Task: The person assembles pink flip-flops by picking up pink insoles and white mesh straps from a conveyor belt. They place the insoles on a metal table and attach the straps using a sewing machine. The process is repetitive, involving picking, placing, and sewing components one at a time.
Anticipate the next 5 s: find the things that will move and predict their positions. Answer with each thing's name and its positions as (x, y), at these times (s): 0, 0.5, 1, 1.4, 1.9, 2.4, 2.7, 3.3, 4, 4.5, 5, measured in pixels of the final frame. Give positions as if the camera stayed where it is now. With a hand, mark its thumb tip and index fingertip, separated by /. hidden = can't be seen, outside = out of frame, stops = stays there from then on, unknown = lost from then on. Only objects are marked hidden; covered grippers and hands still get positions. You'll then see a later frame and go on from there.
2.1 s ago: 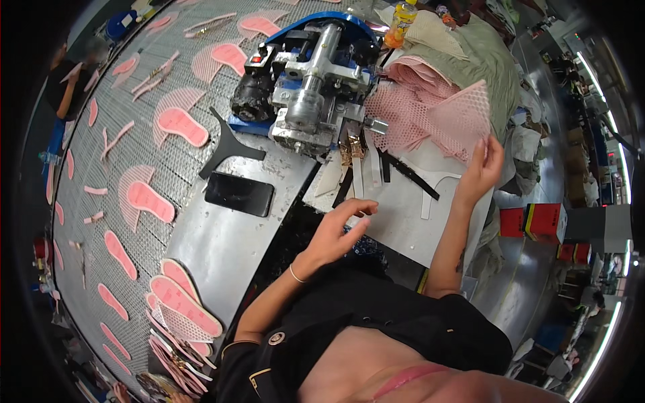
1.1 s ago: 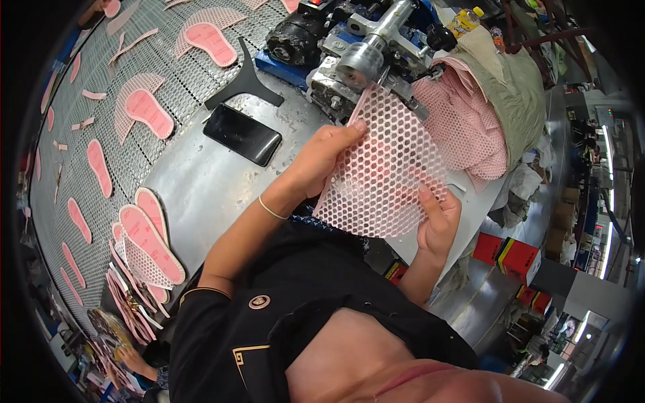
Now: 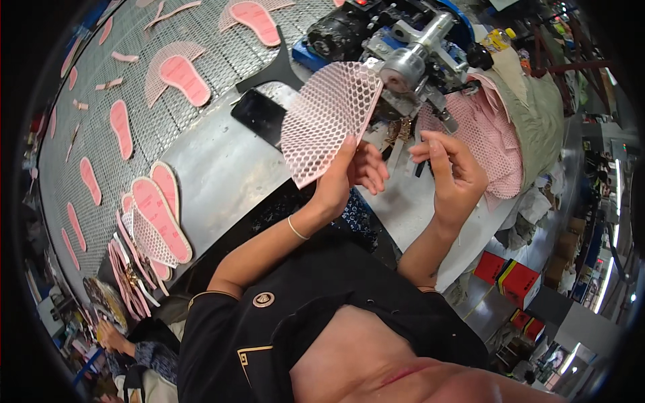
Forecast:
pink mesh shoe upper: (329, 119) (303, 166) (309, 169) (272, 139) (286, 132) (218, 108) (135, 78) (140, 95) stops
pink mesh shoe upper: hidden hidden hidden hidden hidden hidden hidden hidden (476, 155) (387, 186) (402, 179)
pink insole: (121, 129) (121, 129) (121, 129) (121, 129) (121, 129) (125, 130) (79, 158) (141, 106) (150, 105) stops
left hand: (343, 136)/(374, 155) (299, 182)/(298, 160) (298, 190)/(294, 158) (283, 186)/(276, 140) (140, 108)/(120, 108) (143, 127)/(121, 140) (100, 159)/(77, 175) (155, 106)/(125, 105) (277, 147)/(257, 105) (374, 176)/(382, 176) (380, 137)/(396, 158)
right hand: (429, 145)/(426, 134) (336, 177)/(340, 134) (332, 165)/(337, 116) (314, 139)/(284, 129) (325, 118)/(294, 112) (243, 80)/(214, 82) (150, 54)/(129, 59) (386, 178)/(377, 168) (481, 180)/(488, 172) (424, 210)/(442, 184) (439, 205)/(449, 186)

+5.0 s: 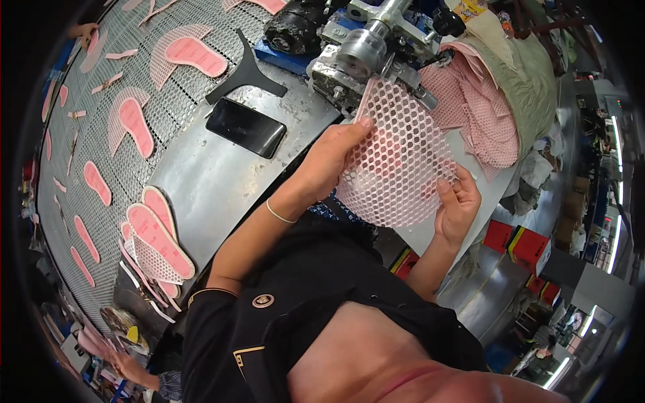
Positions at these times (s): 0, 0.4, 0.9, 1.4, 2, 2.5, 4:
pink mesh shoe upper: (395, 159) (327, 119) (301, 129) (234, 153) (294, 167) (251, 159) (103, 143)
left hand: (366, 120)/(386, 138) (293, 111)/(310, 116) (330, 151)/(361, 181) (276, 178)/(271, 180) (291, 210)/(283, 212) (149, 178)/(142, 168) (113, 160)/(85, 159)
right hand: (437, 181)/(444, 159) (391, 130)/(401, 104) (414, 121)/(428, 102) (282, 187)/(280, 142) (315, 182)/(301, 166) (297, 139)/(260, 136) (397, 156)/(395, 140)

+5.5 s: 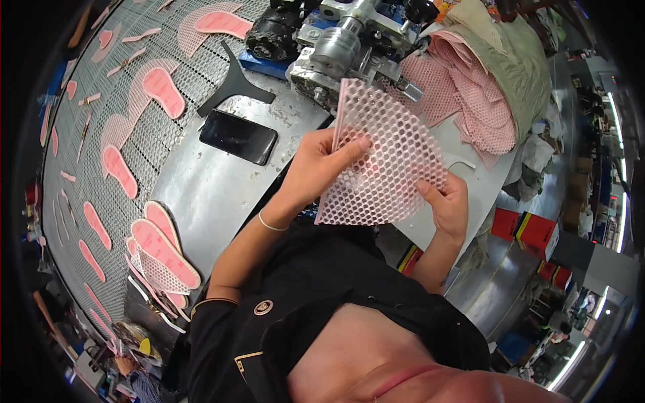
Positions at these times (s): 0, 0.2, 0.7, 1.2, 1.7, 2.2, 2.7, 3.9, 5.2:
pink mesh shoe upper: (116, 136) (116, 136) (116, 136) (116, 136) (116, 136) (116, 136) (116, 136) hidden (118, 115)
pink mesh shoe upper: (378, 156) (381, 157) (300, 128) (294, 126) (297, 178) (286, 193) (250, 141) (114, 154) (100, 185)
pink insole: (119, 171) (119, 171) (119, 171) (119, 171) (119, 171) (119, 171) (119, 171) hidden (140, 140)
pink insole: (97, 225) (97, 225) (97, 225) (97, 225) (97, 225) (97, 225) (97, 225) (90, 255) (114, 207)
left hand: (364, 144)/(368, 149) (356, 128)/(368, 143) (269, 145)/(281, 149) (299, 149)/(331, 176) (259, 199)/(256, 172) (251, 212)/(252, 190) (251, 201)/(220, 166) (109, 256)/(92, 265) (140, 119)/(130, 113)
right hand: (420, 183)/(415, 164) (422, 185)/(415, 169) (348, 124)/(342, 122) (381, 120)/(377, 107) (298, 181)/(292, 158) (302, 184)/(297, 147) (262, 165)/(242, 149) (101, 149)/(82, 166) (285, 210)/(275, 198)

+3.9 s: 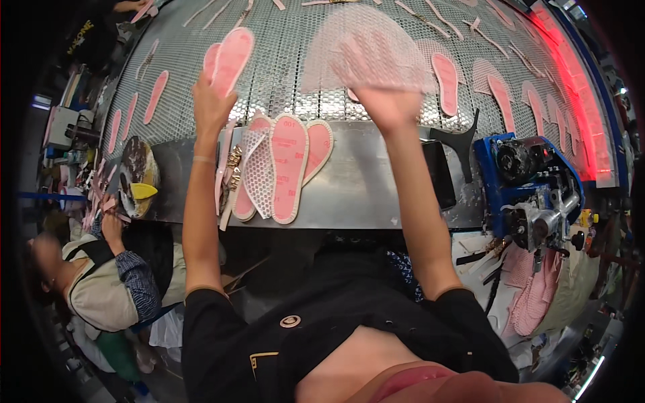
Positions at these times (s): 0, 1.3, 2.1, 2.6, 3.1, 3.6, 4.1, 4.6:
pink mesh shoe upper: hidden (389, 41) (408, 53) stops
pink mesh shoe upper: (365, 55) (309, 45) stops
pink mesh shoe upper: hidden hidden hidden hidden (542, 299) (487, 295) (499, 275) (486, 237)
pink insole: hidden (373, 75) (399, 74) stops
pink insole: (231, 62) (299, 74) stops
left hand: (234, 90)/(207, 70) (386, 63)/(385, 48) (398, 99)/(400, 87) (438, 184)/(434, 189) (467, 293)/(492, 277) (500, 275)/(497, 277) (515, 237)/(502, 252) (473, 251)/(467, 256)
right hand: (410, 55)/(376, 28) (441, 260)/(435, 244) (482, 286)/(485, 280) (504, 281)/(513, 283) (523, 312)/(523, 313) (499, 312)/(501, 300) (502, 299)/(496, 291) (511, 260)/(506, 261)

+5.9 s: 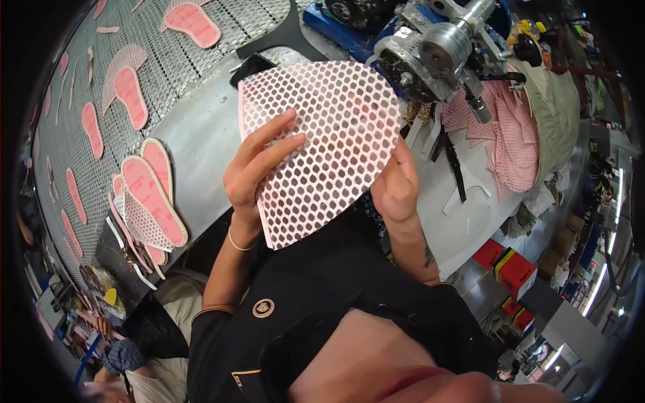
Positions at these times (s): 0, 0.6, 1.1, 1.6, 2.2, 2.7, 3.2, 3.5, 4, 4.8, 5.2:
pink mesh shoe upper: (317, 146) (298, 84) (291, 145) (146, 85) (79, 121) (79, 121) (86, 108) (93, 92) (98, 90) (116, 77) (116, 77)
pink insole: (93, 130) (93, 130) (94, 122) (70, 172) (68, 137) (87, 122) (96, 103) (87, 101) (97, 102) (120, 101) (120, 101)
left hand: (305, 160)/(297, 129) (265, 157)/(257, 114) (105, 125)/(88, 137) (90, 182)/(71, 200) (91, 138)/(75, 158) (121, 111)/(105, 110) (109, 117)/(94, 123) (102, 119)/(80, 126) (110, 115)/(90, 118) (328, 233)/(322, 230) (361, 216)/(335, 225)
right hand: (374, 146)/(359, 112) (315, 94)/(277, 87) (323, 126)/(277, 123) (120, 75)/(97, 91) (205, 213)/(193, 214) (302, 202)/(290, 201) (317, 194)/(302, 196) (317, 190)/(308, 201) (308, 192)/(297, 203) (363, 243)/(352, 234) (470, 140)/(476, 131)

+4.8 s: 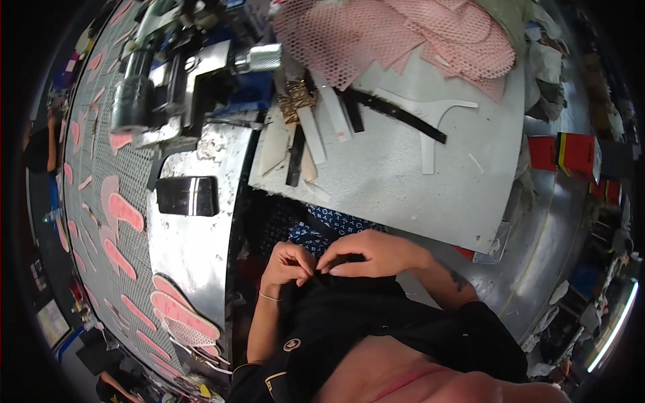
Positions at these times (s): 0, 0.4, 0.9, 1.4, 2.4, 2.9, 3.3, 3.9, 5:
pink mesh shoe upper: hidden hidden (407, 6) (305, 195) (189, 191) (176, 209) (206, 239) (197, 243) (128, 282)
left hand: (306, 273)/(303, 271) (316, 245)/(310, 261) (348, 240)/(353, 230) (278, 207)/(282, 175) (189, 213)/(206, 216) (194, 215)/(229, 212) (226, 246)/(201, 239) (210, 258)/(189, 252) (137, 282)/(132, 292)
right hand: (337, 270)/(325, 264) (400, 64)/(400, 49) (454, 36)/(456, 31) (344, 189)/(377, 108) (212, 144)/(214, 135) (226, 167)/(226, 152) (237, 233)/(210, 198) (252, 182)/(227, 182) (248, 195)/(243, 189)

